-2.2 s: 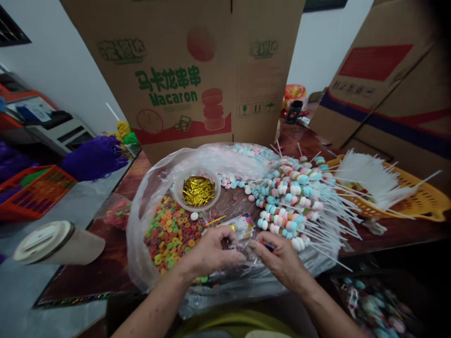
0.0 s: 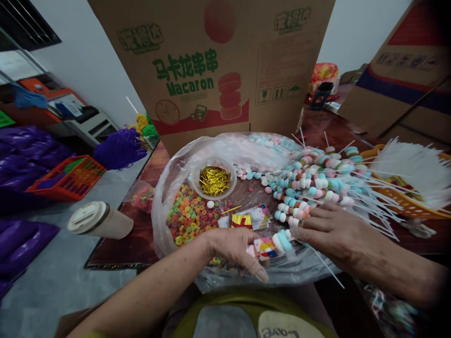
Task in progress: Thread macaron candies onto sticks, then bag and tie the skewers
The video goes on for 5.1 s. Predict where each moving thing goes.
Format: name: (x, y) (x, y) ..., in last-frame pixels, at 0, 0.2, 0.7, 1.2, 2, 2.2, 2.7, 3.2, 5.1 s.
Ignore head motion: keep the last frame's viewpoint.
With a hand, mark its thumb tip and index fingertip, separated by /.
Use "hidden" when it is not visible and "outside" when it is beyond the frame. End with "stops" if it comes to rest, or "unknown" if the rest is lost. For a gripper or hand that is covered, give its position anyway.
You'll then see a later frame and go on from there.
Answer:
pastel candy skewer: (273, 246) (272, 244) (269, 243) (258, 236) (261, 242) (260, 240) (255, 237) (258, 240) (218, 265)
clear printed candy bag: (261, 248) (264, 244) (266, 244) (256, 236) (261, 242) (258, 240) (255, 237) (260, 241) (218, 265)
left hand: (271, 286)/(265, 267) (276, 270)/(271, 260) (273, 271)/(269, 245) (258, 247)/(247, 236) (271, 257)/(252, 238) (283, 267)/(271, 256) (256, 252)/(254, 239) (273, 261)/(268, 245) unknown
right hand: (307, 233)/(293, 236) (307, 239)/(294, 239) (301, 241)/(297, 248) (297, 239)/(287, 243) (305, 244)/(293, 250) (282, 238)/(280, 241) (289, 234)/(293, 244) (283, 238)/(284, 242) (244, 241)/(226, 234)

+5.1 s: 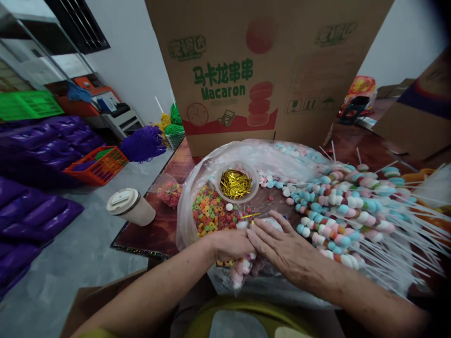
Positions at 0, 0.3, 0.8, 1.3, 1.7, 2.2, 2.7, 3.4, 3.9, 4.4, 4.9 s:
pastel candy skewer: (242, 268) (227, 257) (209, 244) (217, 244) (214, 238) (216, 231) (233, 232) (250, 260) (247, 273) (248, 243) (240, 247)
clear printed candy bag: (242, 268) (227, 257) (209, 244) (217, 244) (214, 238) (216, 231) (233, 232) (250, 260) (247, 273) (248, 243) (240, 247)
right hand: (270, 249)/(252, 238) (255, 258)/(255, 269) (226, 192)/(227, 189) (229, 184)/(230, 179) (235, 177)/(236, 179) (237, 190)/(231, 188) (243, 215)/(245, 223) (262, 234)/(266, 248) (260, 249)/(260, 256) (265, 241)/(262, 247) (246, 258)/(247, 268)

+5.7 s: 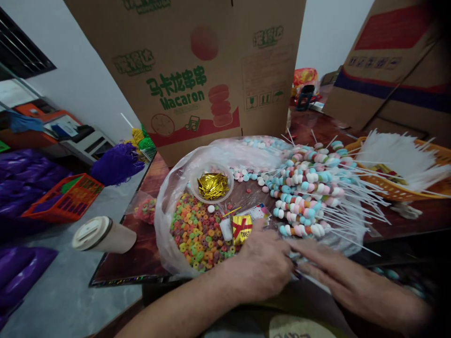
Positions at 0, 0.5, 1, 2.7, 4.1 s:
pastel candy skewer: hidden hidden hidden (312, 195) (304, 233)
clear printed candy bag: hidden hidden (250, 219) (256, 216) (269, 230)
left hand: (285, 268)/(279, 277) (315, 260)/(301, 242) (248, 216)/(237, 212) (241, 230)/(247, 229) (249, 237)/(252, 239)

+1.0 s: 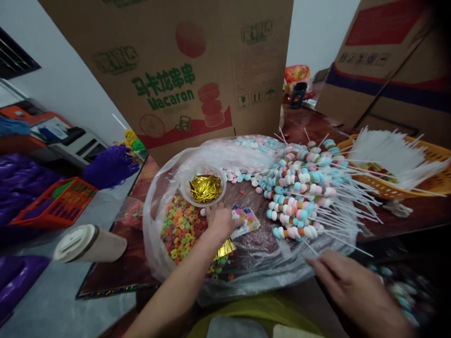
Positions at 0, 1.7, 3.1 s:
pastel candy skewer: hidden (303, 197) (296, 237)
clear printed candy bag: (243, 222) (246, 221) (259, 235)
left hand: (240, 219)/(230, 215) (230, 236)/(237, 235) (239, 244)/(242, 245)
right hand: (315, 268)/(328, 282) (335, 217)/(322, 206) (351, 243)/(321, 237)

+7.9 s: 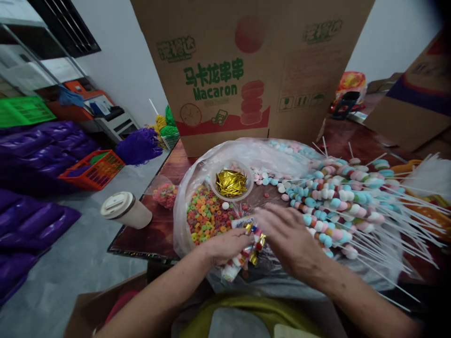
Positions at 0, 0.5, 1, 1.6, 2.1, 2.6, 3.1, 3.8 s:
pastel candy skewer: (238, 260) (219, 250) (202, 243) (230, 226) (251, 241) (253, 241) (251, 269) (269, 210)
clear printed candy bag: (238, 260) (219, 250) (202, 243) (230, 226) (251, 241) (253, 241) (251, 269) (269, 210)
left hand: (258, 239)/(259, 249) (242, 258)/(247, 254) (207, 217)/(210, 222) (235, 204)/(237, 203) (262, 215)/(261, 213) (260, 222)/(265, 227) (260, 248)/(268, 239) (223, 211)/(253, 237)
right hand: (268, 239)/(255, 228) (253, 252)/(259, 279) (226, 187)/(228, 182) (235, 208)/(238, 212) (267, 222)/(253, 220) (263, 224)/(259, 200) (263, 248)/(264, 260) (264, 235)/(264, 247)

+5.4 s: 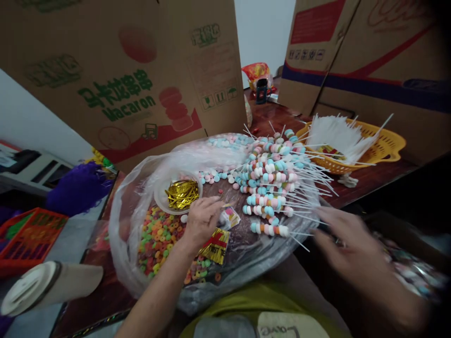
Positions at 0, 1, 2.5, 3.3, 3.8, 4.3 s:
pastel candy skewer: (270, 229) (270, 229) (252, 251) (235, 254) (242, 256) (238, 258)
clear printed candy bag: (228, 217) (241, 247) (231, 259) (220, 264) (227, 261) (221, 265)
left hand: (222, 211)/(227, 209) (238, 251)/(232, 254) (246, 281)/(241, 255) (235, 304)/(231, 287) (243, 291)/(231, 271) (220, 302)/(228, 274)
right hand: (287, 231)/(284, 210) (250, 238)/(259, 253) (289, 244)/(280, 251) (264, 235)/(256, 239) (269, 246)/(265, 255) (271, 241)/(261, 243)

